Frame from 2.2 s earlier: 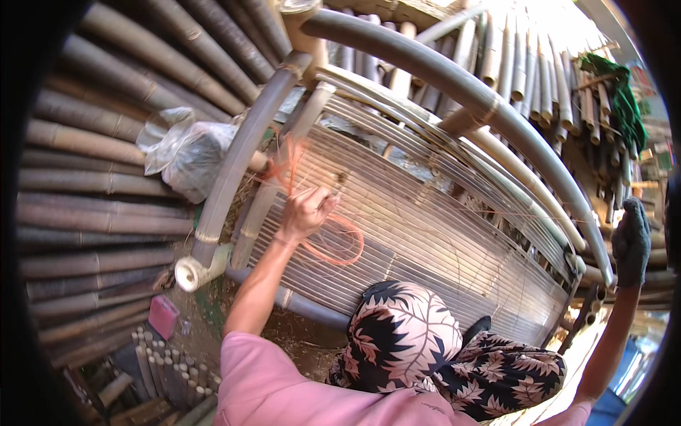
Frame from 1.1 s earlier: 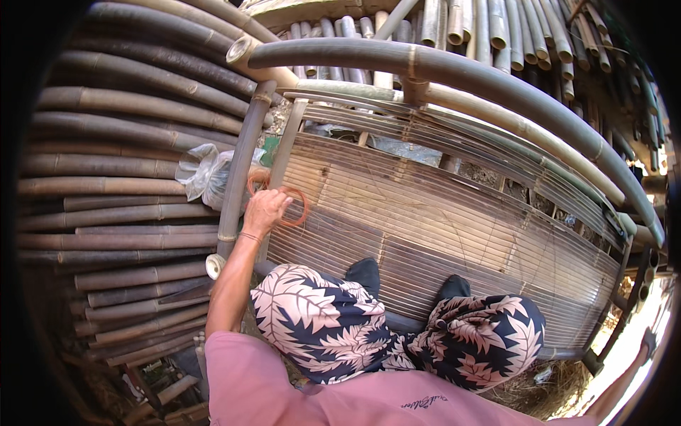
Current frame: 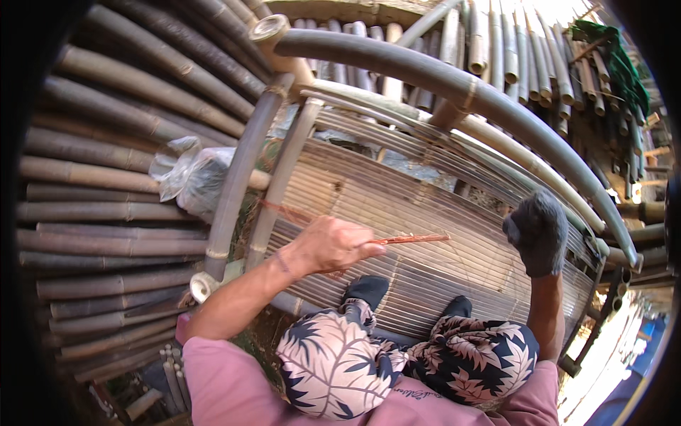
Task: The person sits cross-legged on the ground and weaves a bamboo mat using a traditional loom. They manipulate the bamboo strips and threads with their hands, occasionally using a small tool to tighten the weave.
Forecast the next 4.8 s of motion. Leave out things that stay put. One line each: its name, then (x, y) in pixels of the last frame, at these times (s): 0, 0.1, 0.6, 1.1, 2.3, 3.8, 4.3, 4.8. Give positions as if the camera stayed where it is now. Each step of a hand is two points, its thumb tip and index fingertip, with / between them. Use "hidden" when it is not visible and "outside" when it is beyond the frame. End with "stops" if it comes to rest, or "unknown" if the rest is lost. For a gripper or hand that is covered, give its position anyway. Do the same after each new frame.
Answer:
bundle of orange string: (378, 242) (380, 242) (288, 217) (173, 32) (288, 48) (358, 72) stops
thin weaving thread: (458, 259) (458, 259) (458, 259) (458, 259) (458, 259) (458, 259) (458, 259) (507, 275)
left hand: (380, 251)/(358, 248) (377, 254)/(352, 253) (275, 227)/(265, 233) (148, 1)/(152, 7) (280, 48)/(273, 20) unknown
right hand: (544, 194)/(541, 219) (543, 191)/(541, 217) (595, 202)/(593, 204) (569, 299)/(567, 308) (497, 347)/(496, 354) (514, 331)/(509, 335) (511, 342)/(521, 342) (502, 309)/(499, 315)

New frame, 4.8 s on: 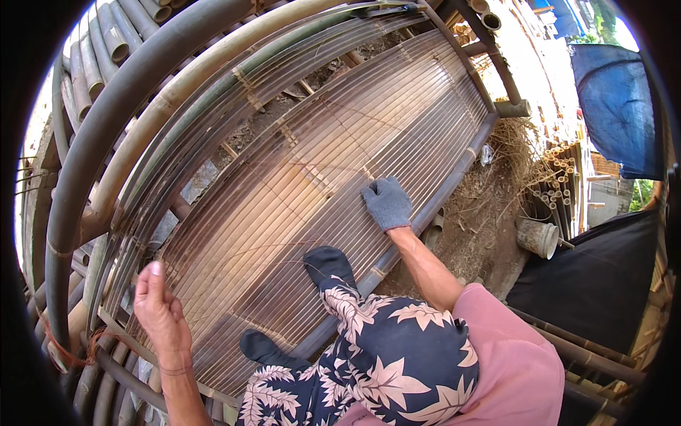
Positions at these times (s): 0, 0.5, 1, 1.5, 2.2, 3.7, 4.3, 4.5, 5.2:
thin weaving thread: (319, 170) (299, 260) (316, 275) (314, 265) (277, 244) (311, 241) (335, 258) (347, 265) (303, 243)
left hand: (150, 265)/(155, 264) (286, 270)/(290, 271) (323, 287)/(327, 288) (306, 276)/(306, 262) (208, 254)/(218, 243) (307, 248)/(313, 240) (341, 266)/(340, 262) (352, 274)/(357, 268) (272, 396)/(276, 399)
right hand: (367, 188)/(374, 189) (410, 210)/(417, 210) (318, 254)/(311, 258) (328, 260)/(326, 264) (402, 269)/(407, 272) (323, 264)/(325, 258) (339, 253)/(332, 240) (352, 264)/(348, 255) (373, 213)/(369, 196)

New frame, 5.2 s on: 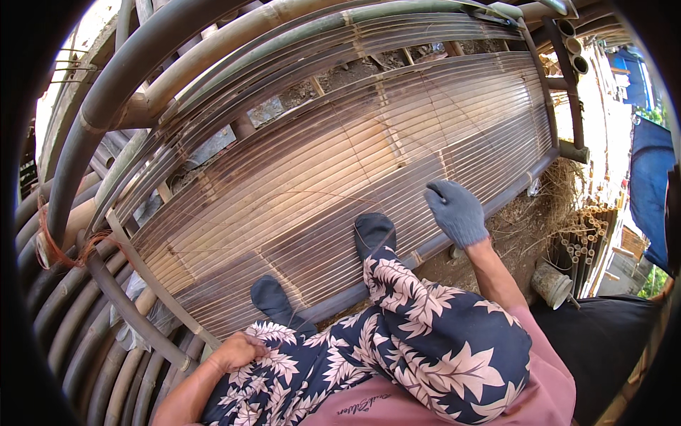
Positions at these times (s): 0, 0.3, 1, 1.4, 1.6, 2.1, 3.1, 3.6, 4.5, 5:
thin weaving thread: (362, 202) (366, 209) (353, 199) (348, 210) (369, 209) (338, 206) (337, 215) (341, 208) (256, 209) (251, 256)
left hand: (267, 351)/(270, 356) (259, 286)/(257, 285) (338, 205)/(337, 200) (323, 226)/(325, 224) (329, 216)/(333, 217) (326, 204)/(334, 205) (315, 194)/(323, 193) (330, 201)/(333, 197) (246, 228)/(255, 227) (247, 281)/(240, 267)
right hand: (438, 196)/(438, 179) (416, 199)/(415, 166) (372, 207)/(372, 192) (440, 247)/(438, 234) (418, 210)/(420, 205) (340, 211)/(352, 207) (355, 218)/(349, 215) (354, 215)/(353, 220) (403, 233)/(349, 223) (286, 281)/(224, 221)

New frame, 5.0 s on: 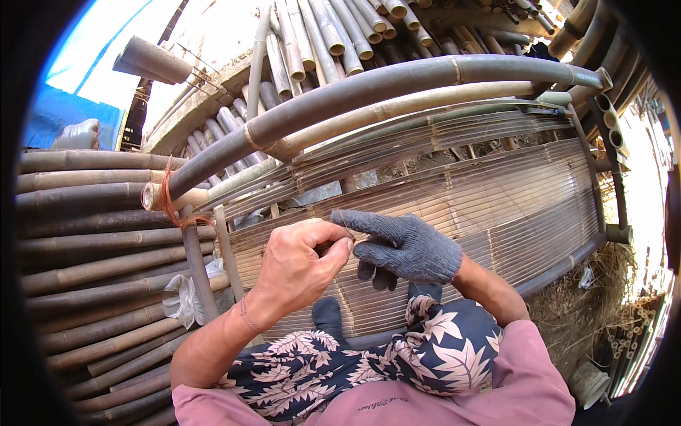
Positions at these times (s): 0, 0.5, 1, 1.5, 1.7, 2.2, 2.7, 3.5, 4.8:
thin weaving thread: (350, 234) (349, 233) (312, 195) (314, 196) (322, 194) (312, 185) (305, 197) (322, 175) (378, 134)
left hand: (346, 241)/(343, 238) (324, 220)/(329, 239) (307, 208)/(308, 204) (307, 201)/(302, 193) (313, 199)/(312, 193) (303, 187)/(310, 192) (272, 193)/(287, 195) (314, 186)/(310, 175) (373, 120)/(378, 124)
right hand: (362, 252)/(341, 218) (386, 240)/(388, 228) (324, 209)/(305, 181) (324, 210)/(327, 195) (338, 194)/(337, 173) (326, 209)/(317, 180) (339, 215)/(347, 206) (325, 189)/(332, 182) (427, 137)/(356, 151)

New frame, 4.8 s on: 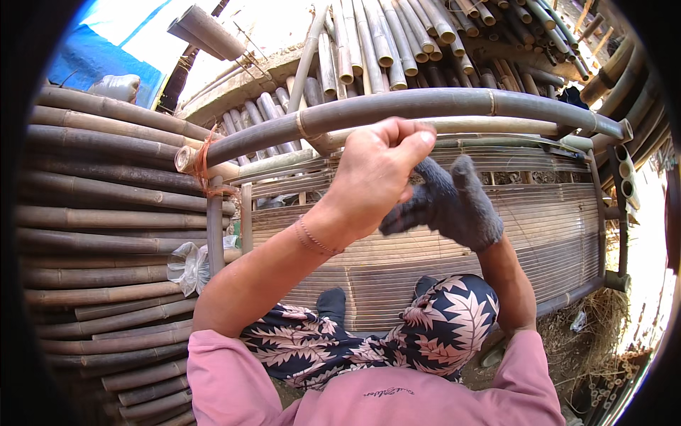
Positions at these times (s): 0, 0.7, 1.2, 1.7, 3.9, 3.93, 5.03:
thin weaving thread: (426, 144) (396, 280) (484, 215) (541, 172) (503, 219) (504, 215) (492, 205)
small pale pointed weaving tool: hidden hidden hidden (432, 191) (465, 187) stops
left hand: (426, 131)/(427, 136) (321, 302)/(327, 288) (471, 210)/(479, 201) (487, 179)/(486, 180) (482, 200)/(476, 204) stops
right hand: (463, 153)/(401, 155) (527, 310)/(528, 305) (501, 222)/(501, 225) (607, 159)/(607, 163) (535, 232)/(540, 218) (521, 220)/(526, 206) (495, 213)/(495, 228)

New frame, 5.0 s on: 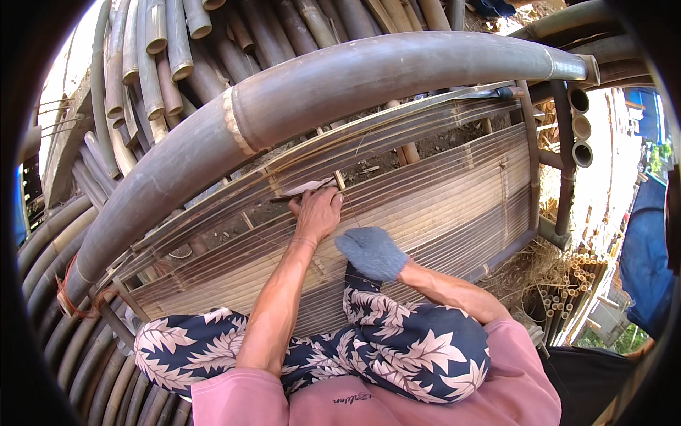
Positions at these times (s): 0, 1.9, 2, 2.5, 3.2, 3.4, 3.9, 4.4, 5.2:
thin weaving thread: (346, 218) (271, 215) (267, 217) (295, 270) (376, 218) (344, 235) (279, 244) (364, 215) (273, 222)
small pale pointed weaving tool: (305, 189) hidden hidden (266, 216) (287, 198) stops
left hand: (338, 198)/(335, 197) (262, 216)/(265, 218) (258, 214)/(259, 213) (243, 226)/(251, 228) (260, 220)/(262, 225) (260, 225)/(262, 228) (262, 229)/(260, 216) (264, 235)/(259, 219) (263, 235)/(260, 220)
right hand: (348, 240)/(358, 247) (276, 212)/(283, 208) (269, 212)/(275, 205) (349, 300)/(340, 284) (550, 307)/(554, 309) (418, 249)/(426, 231) (281, 244)/(301, 248) (422, 225)/(430, 219) (278, 218)/(279, 214)

